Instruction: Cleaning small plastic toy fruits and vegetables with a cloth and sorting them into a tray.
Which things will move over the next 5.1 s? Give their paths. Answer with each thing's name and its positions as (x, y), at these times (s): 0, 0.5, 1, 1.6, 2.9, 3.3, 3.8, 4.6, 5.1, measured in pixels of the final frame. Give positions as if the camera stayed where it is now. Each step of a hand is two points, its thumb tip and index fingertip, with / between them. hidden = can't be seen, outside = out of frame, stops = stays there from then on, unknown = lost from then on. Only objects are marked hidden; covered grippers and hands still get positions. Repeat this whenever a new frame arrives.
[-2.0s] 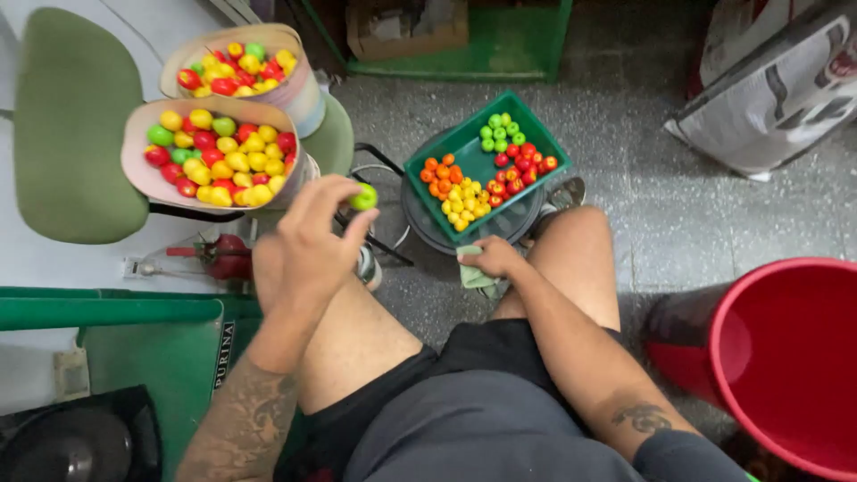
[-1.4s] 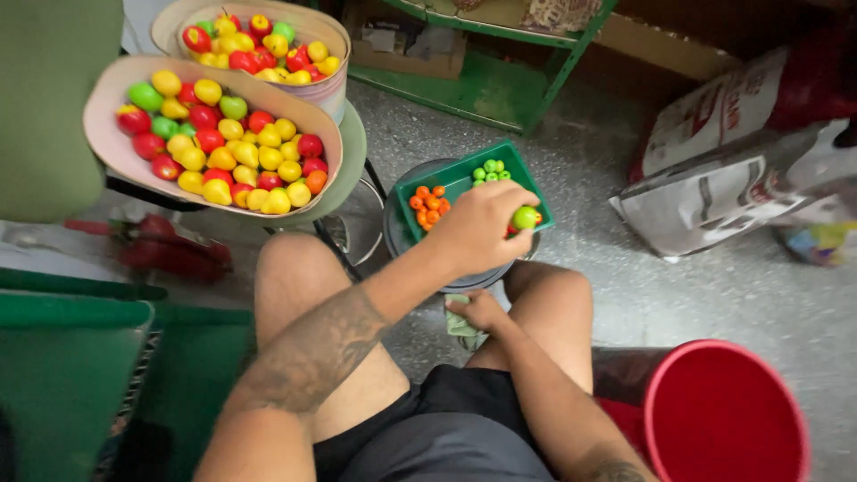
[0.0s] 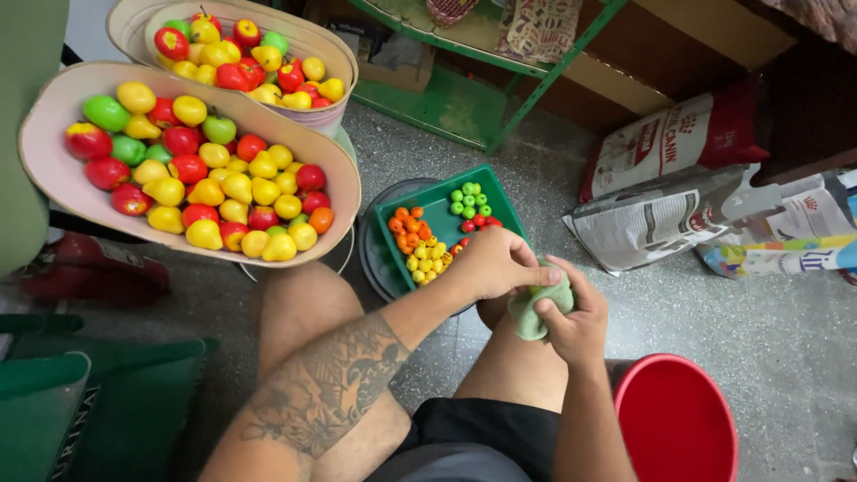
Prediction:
small green toy apple: hidden hidden (540, 291) hidden (561, 288) stops
light green cloth: (541, 307) (548, 303) (546, 306) (546, 308) (560, 307) stops
left hand: (558, 281)/(537, 275) (567, 277)/(547, 268) (563, 283)/(539, 274) (560, 289)/(549, 274) (564, 293)/(559, 269) (570, 286)/(568, 267) stops
right hand: (533, 305)/(554, 258) (538, 302)/(561, 268) (542, 302)/(553, 282) (528, 305)/(558, 275) (535, 304)/(573, 278) (536, 298)/(576, 277) stops

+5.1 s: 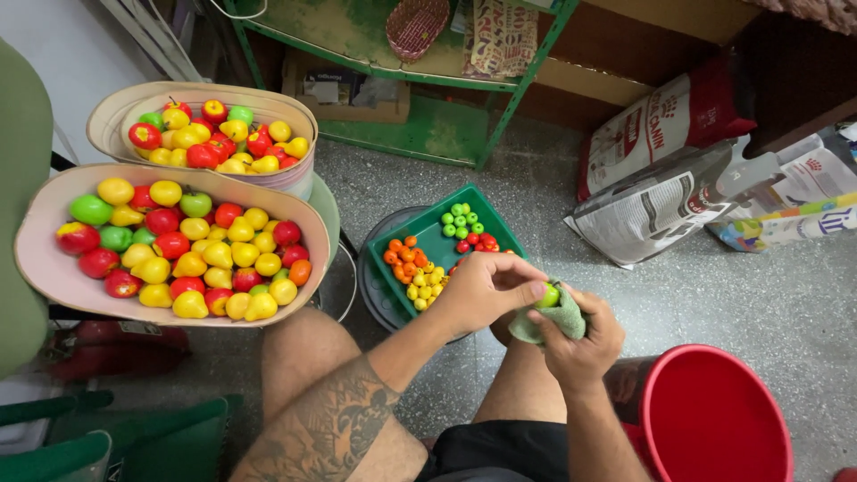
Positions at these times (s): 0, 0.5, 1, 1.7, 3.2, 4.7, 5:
left hand: (550, 286)/(548, 274) (553, 292)/(558, 275) (550, 288)/(558, 274) (540, 286)/(547, 263) stops
right hand: (529, 312)/(569, 289) (526, 315)/(568, 289) (530, 314)/(569, 289) (532, 313)/(571, 290) (522, 309)/(556, 278) (511, 312)/(547, 286) (519, 313)/(552, 289)

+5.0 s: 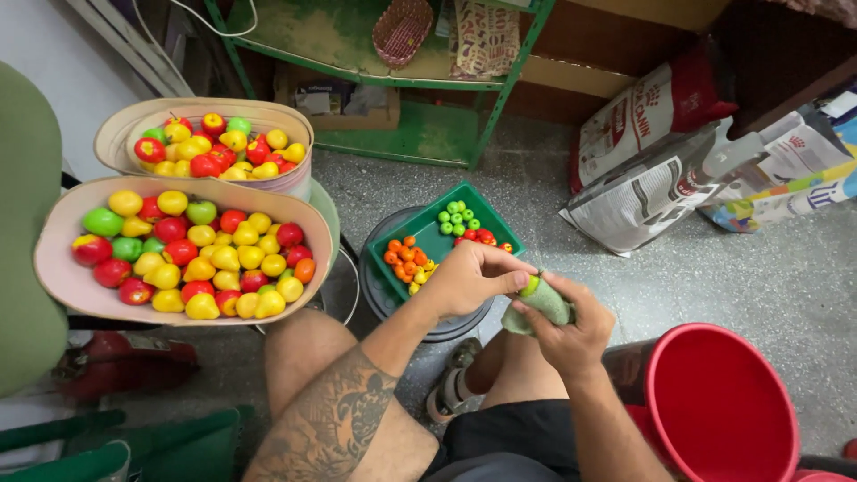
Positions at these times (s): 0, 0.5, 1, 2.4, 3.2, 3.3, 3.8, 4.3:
right hand: (517, 299)/(547, 273) (519, 298)/(552, 271) (522, 298)/(551, 270) (520, 302)/(548, 270) (516, 301)/(548, 273) (519, 300)/(551, 272) (541, 292)/(555, 271) (558, 281)/(557, 283)

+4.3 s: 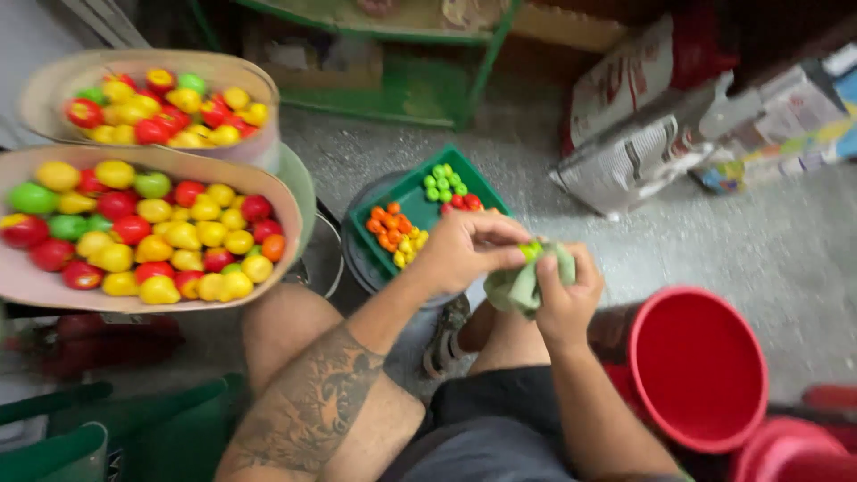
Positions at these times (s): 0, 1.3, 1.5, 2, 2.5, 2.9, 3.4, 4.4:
small green toy apple: (530, 252) (534, 257) (529, 255) (527, 247) (523, 248) (517, 249) (513, 249) (522, 254)
left hand: (526, 259)/(529, 234) (529, 253)/(537, 236) (536, 260)/(538, 236) (531, 252)/(530, 230) (528, 245)/(530, 230) (522, 243)/(524, 226) (516, 240)/(526, 229) (519, 247)/(524, 232)
right hand: (546, 251)/(545, 253) (544, 254)/(543, 242) (542, 255)/(543, 241) (506, 267)/(543, 237) (502, 267)/(538, 238) (498, 268)/(535, 238) (499, 267)/(534, 238) (505, 270)/(544, 242)

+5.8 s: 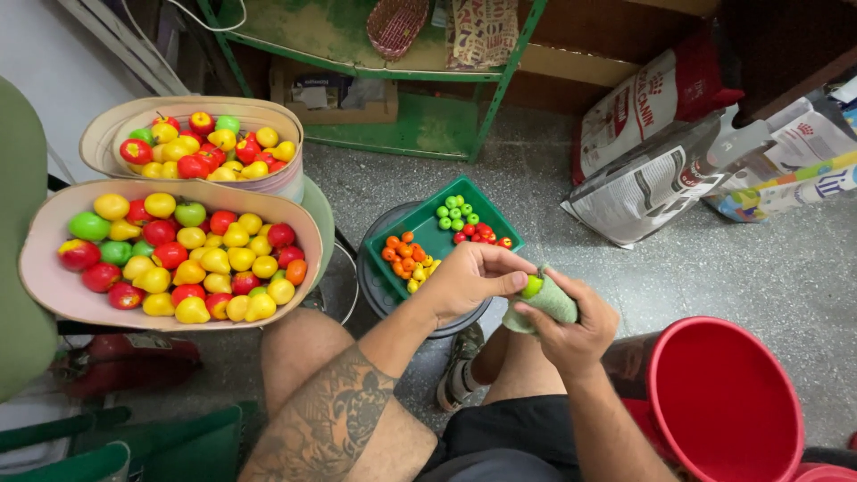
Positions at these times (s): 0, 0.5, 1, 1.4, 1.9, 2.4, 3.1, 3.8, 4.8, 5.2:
small green toy apple: (530, 285) (532, 288) (534, 289) (534, 287) (532, 289) (532, 288) (532, 288) (532, 288) (531, 291) (551, 293)
left hand: (531, 279)/(535, 265) (531, 281)/(532, 267) (536, 279)/(538, 269) (531, 275)/(540, 266) (532, 281)/(534, 268) (533, 283)/(535, 271) (534, 282)/(535, 271) (534, 283)/(537, 265) (532, 283)/(539, 269) (548, 300)/(562, 272)
right hand: (513, 301)/(551, 270) (515, 304)/(550, 274) (517, 304)/(552, 274) (518, 303)/(552, 275) (515, 306)/(550, 276) (513, 306)/(549, 276) (512, 305)/(548, 274) (517, 304)/(551, 274) (514, 309)/(552, 276) (578, 289)/(562, 276)

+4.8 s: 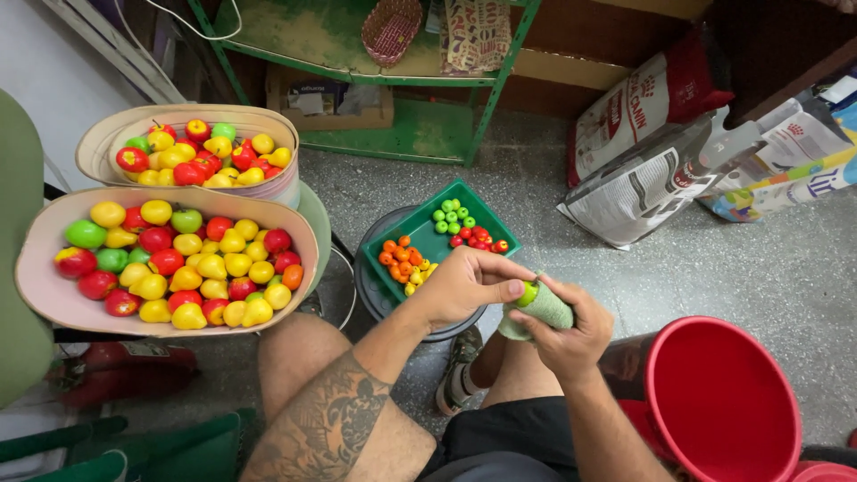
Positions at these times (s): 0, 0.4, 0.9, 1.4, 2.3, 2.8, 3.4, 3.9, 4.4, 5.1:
small green toy apple: (526, 293) (546, 294) (549, 297) (551, 300) (438, 254) (379, 267) (429, 233) (439, 227) (422, 217) (422, 217)
light green cloth: (541, 311) (549, 316) (556, 321) (560, 319) (455, 349) (461, 359) (443, 366) (442, 370) (431, 363) (441, 366)
left hand: (527, 285)/(534, 270) (543, 301)/(556, 273) (554, 314)/(569, 303) (556, 304)/(545, 292) (448, 259)/(445, 240) (389, 270)/(387, 258) (444, 239)/(440, 223) (454, 236)/(455, 218) (455, 203)/(468, 195) (32, 262)/(50, 226)
right hand: (509, 311)/(547, 278) (572, 290)/(556, 277) (580, 284)/(563, 292) (564, 309)/(566, 296) (438, 333)/(448, 335) (446, 347)/(449, 346) (430, 358)/(437, 354) (429, 360)/(434, 357) (414, 357)/(415, 345) (423, 361)/(433, 337)

